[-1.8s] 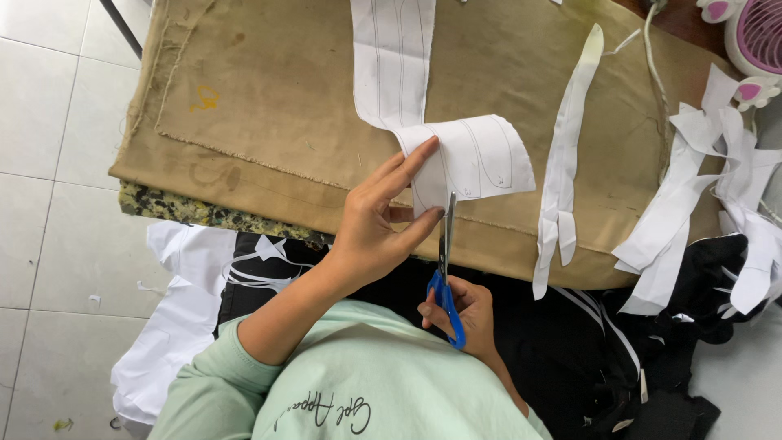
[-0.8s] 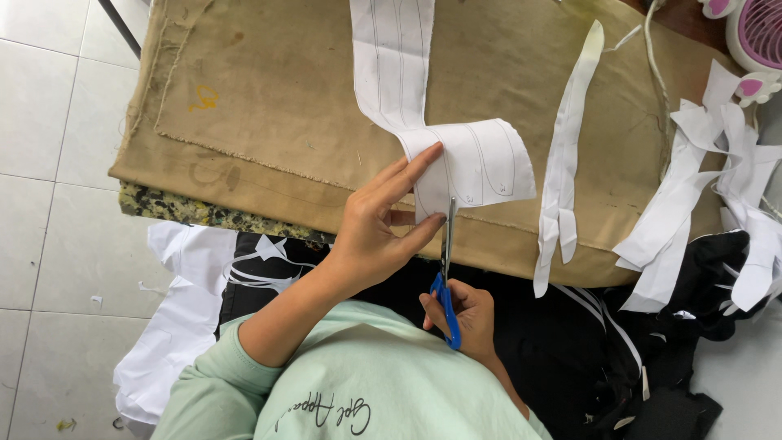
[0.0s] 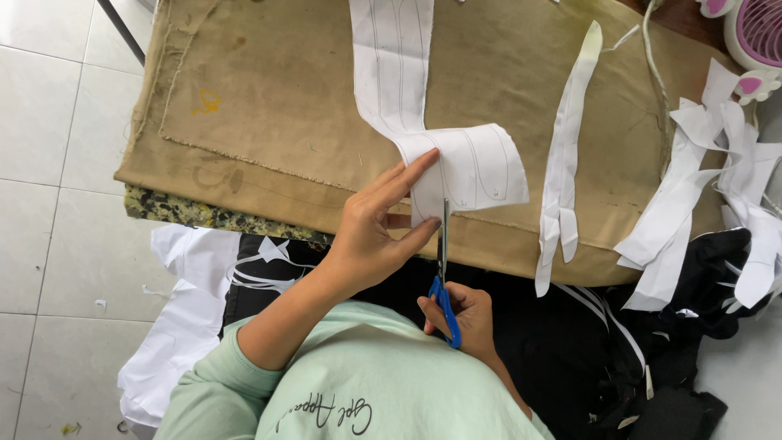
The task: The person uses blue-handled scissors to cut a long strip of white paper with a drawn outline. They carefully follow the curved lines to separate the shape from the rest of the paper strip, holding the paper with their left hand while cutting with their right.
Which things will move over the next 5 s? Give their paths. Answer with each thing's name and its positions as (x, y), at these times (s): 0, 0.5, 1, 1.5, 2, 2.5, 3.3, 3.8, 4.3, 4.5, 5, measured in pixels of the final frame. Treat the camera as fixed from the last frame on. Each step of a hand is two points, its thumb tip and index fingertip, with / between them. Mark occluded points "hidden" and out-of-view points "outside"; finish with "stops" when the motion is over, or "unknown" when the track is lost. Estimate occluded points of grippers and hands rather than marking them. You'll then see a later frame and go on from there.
wide white paper strip with drawn outlines: (409, 127) (413, 133) (411, 139) (414, 144) (423, 140) (434, 135) (435, 138) (435, 143) (434, 146) stops
left hand: (436, 221)/(433, 150) (436, 230)/(434, 158) (433, 244)/(432, 168) (434, 248)/(434, 176) (419, 203)/(412, 143) (431, 219)/(422, 150) (430, 227)/(423, 159) (433, 238)/(429, 170) (434, 243)/(430, 176) (435, 246)/(433, 177) (433, 249)/(432, 183)

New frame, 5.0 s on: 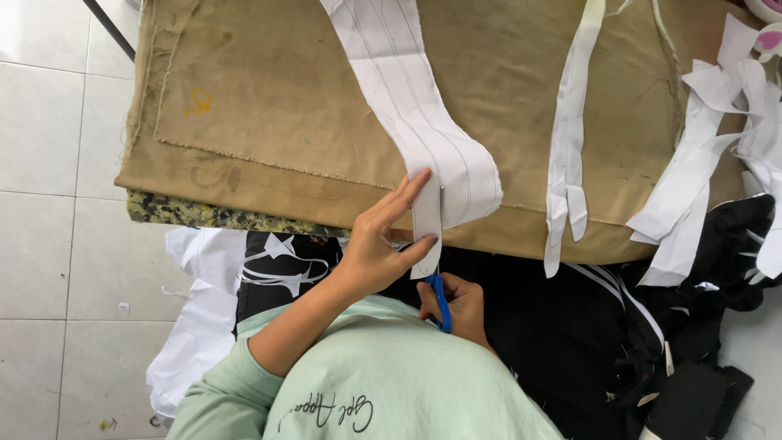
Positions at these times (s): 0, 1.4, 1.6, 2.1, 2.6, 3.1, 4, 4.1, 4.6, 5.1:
wide white paper strip with drawn outlines: (428, 134) (424, 138) (424, 139) (422, 139) (423, 143) (425, 146) (426, 151) stops
left hand: (433, 237)/(427, 169) (413, 198)/(401, 144) (419, 204)/(405, 144) (416, 208)/(404, 149) (418, 215)/(406, 154) (421, 221)/(411, 161) (423, 231)/(411, 166) (422, 230)/(410, 166) (422, 237)/(409, 169) (422, 240)/(411, 171)

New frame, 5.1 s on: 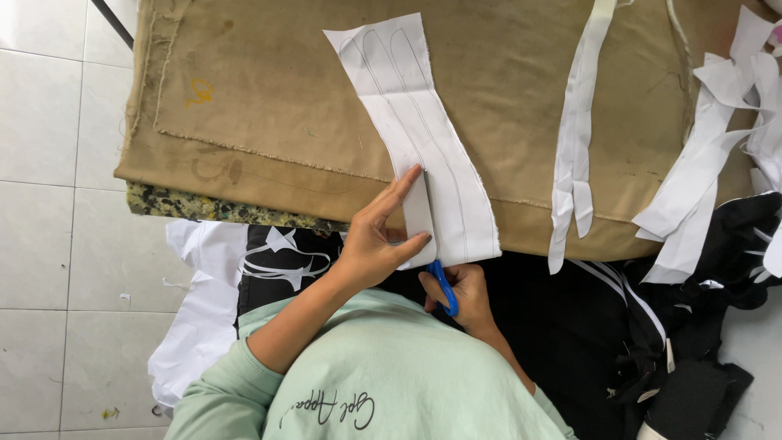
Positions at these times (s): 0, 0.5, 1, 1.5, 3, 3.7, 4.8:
blue-handled scissors: (436, 258) (431, 257) (501, 334) (455, 280) (436, 267) stops
wide white paper strip with drawn outlines: (431, 150) (433, 153) (420, 160) (425, 165) (436, 174) stops
left hand: (427, 236)/(417, 165) (407, 185)/(394, 132) (396, 203)/(407, 158) (411, 212)/(407, 153) (422, 230)/(410, 158) stops
right hand: (420, 277)/(432, 299) (418, 281)/(431, 303) (513, 368)/(515, 355) (447, 310)/(458, 317) (429, 298)/(429, 303) (417, 292)/(433, 311) (413, 286)/(434, 310)

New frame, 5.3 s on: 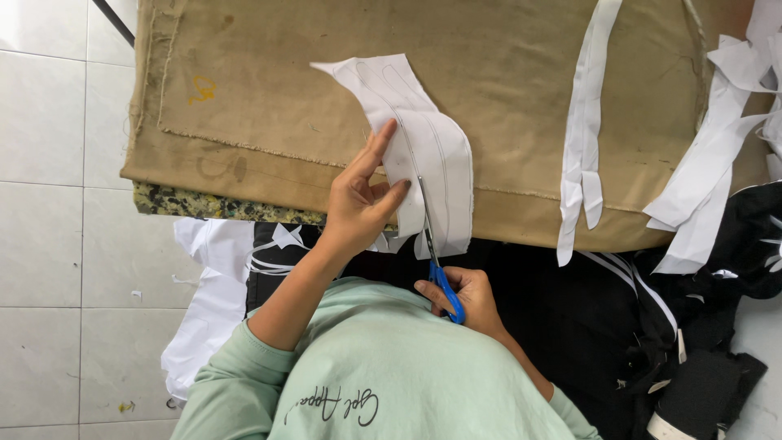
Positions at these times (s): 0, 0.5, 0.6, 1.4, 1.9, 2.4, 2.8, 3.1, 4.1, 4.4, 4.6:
blue-handled scissors: (435, 264) (435, 256) (435, 255) (436, 257) (435, 255) (437, 253) (436, 251) stops
left hand: (406, 183)/(389, 123) (412, 195)/(395, 129) (414, 196)/(397, 130) (417, 199)/(399, 130) (419, 201)/(401, 133) (423, 212)/(406, 140) (422, 212)/(407, 140) (415, 189)/(395, 123) (417, 180)/(398, 110) (416, 182)/(398, 113) (423, 193)/(407, 120)
right hand: (414, 282)/(436, 305) (417, 282)/(433, 296) (417, 283)/(433, 296) (415, 279)/(433, 300) (415, 276)/(434, 298) (415, 275)/(435, 296) (416, 272)/(436, 296) (415, 271)/(434, 293) (414, 270)/(426, 287) stops

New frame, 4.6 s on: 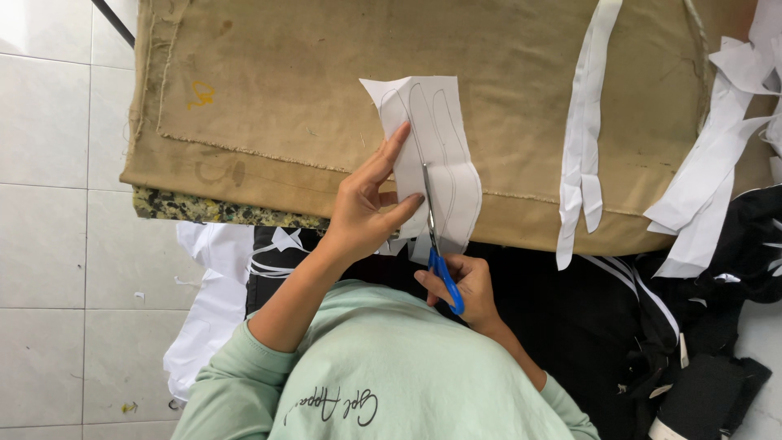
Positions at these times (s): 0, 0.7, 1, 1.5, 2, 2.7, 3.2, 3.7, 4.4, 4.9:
wide white paper strip with drawn outlines: (446, 178) (447, 181) (446, 183) (452, 187) (449, 188) (453, 195) (452, 195) (453, 199) (455, 202) (457, 204)
left hand: (421, 198)/(405, 125) (423, 200)/(407, 129) (421, 198)/(404, 125) (422, 197)/(408, 127) (421, 200)/(405, 124) (424, 212)/(413, 137) (421, 217)/(412, 141) (422, 224)/(417, 148) (421, 232)/(421, 155) (422, 238)/(425, 163)

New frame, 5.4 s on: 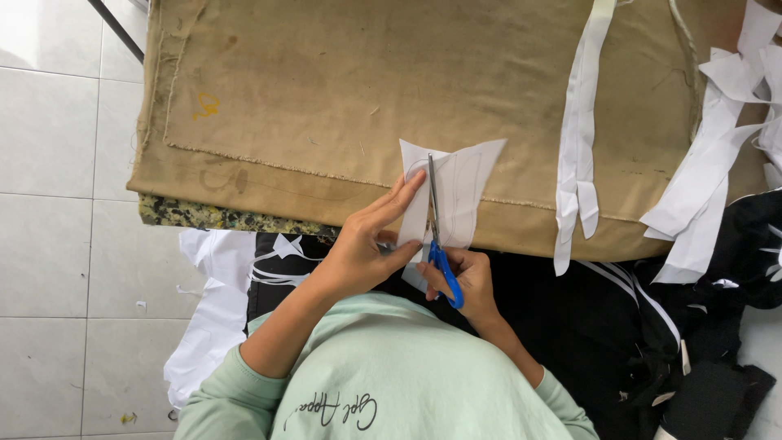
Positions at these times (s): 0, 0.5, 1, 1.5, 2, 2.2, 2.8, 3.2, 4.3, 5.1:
blue-handled scissors: (437, 244) (437, 240) (451, 203) (452, 122) (485, 73) (404, 244) (525, 281) (468, 239) (456, 192) (409, 240)
wide white paper strip with drawn outlines: (455, 213) (453, 217) (437, 213) (427, 181) (430, 140) stops
narrow curved white paper strip: hidden hidden (372, 209) (339, 275) (333, 295) (354, 296) (357, 234) (323, 205) (256, 172) (256, 175)
left hand: (418, 246)/(423, 173) (419, 249)/(429, 176) (377, 228)/(384, 185) (331, 279)/(346, 237) (332, 294)/(347, 259) (355, 303)/(369, 271) (207, 150)/(178, 126) (407, 271)/(409, 237) (377, 198)/(364, 169) (396, 179)/(377, 149)
right hand: (415, 265)/(434, 287) (419, 262)/(438, 283) (424, 219)/(463, 233) (433, 151)/(445, 145) (500, 104)/(448, 109) (383, 299)/(393, 274) (484, 301)/(497, 297) (419, 276)/(439, 265) (405, 222)/(426, 210) (372, 280)/(390, 268)

